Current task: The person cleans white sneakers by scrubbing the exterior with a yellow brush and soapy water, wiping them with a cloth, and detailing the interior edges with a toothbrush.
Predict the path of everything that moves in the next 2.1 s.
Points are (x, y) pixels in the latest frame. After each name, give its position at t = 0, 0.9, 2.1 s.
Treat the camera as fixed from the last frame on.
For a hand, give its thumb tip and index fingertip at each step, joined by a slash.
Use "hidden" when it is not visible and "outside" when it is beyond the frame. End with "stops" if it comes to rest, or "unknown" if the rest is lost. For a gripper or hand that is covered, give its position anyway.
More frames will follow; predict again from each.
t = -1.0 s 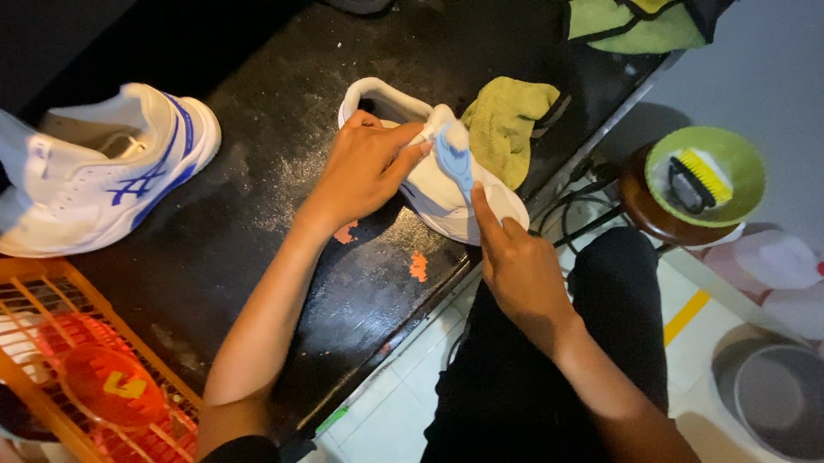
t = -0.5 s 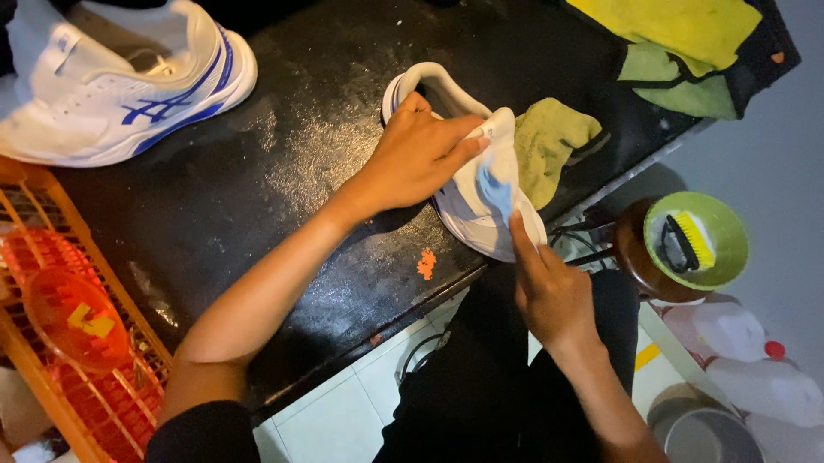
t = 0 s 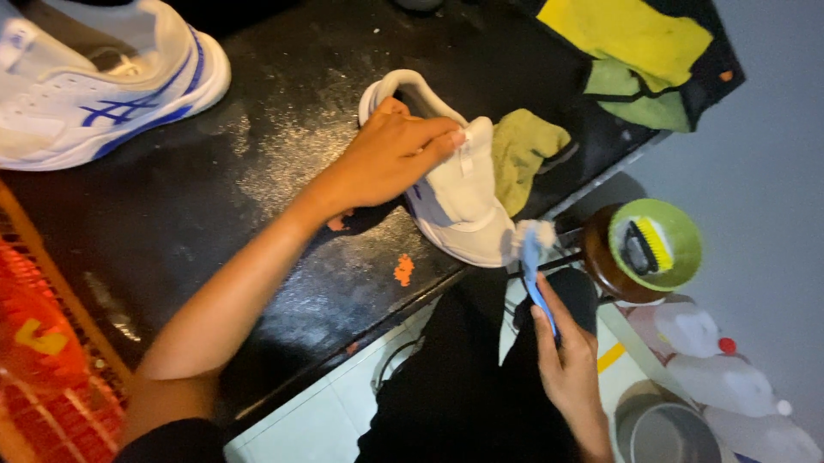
light blue brush with white bristles: (532, 264) (555, 104) (454, 127)
olive green cloth: (524, 153) (519, 160) (442, 197)
white sneaker with blue trim: (451, 177) (435, 192) (438, 178)
left hand: (459, 137)/(447, 156) (425, 189)/(403, 163) (429, 200)/(438, 155)
right hand: (536, 314)/(539, 277) (546, 170)/(556, 151) (466, 199)/(466, 153)

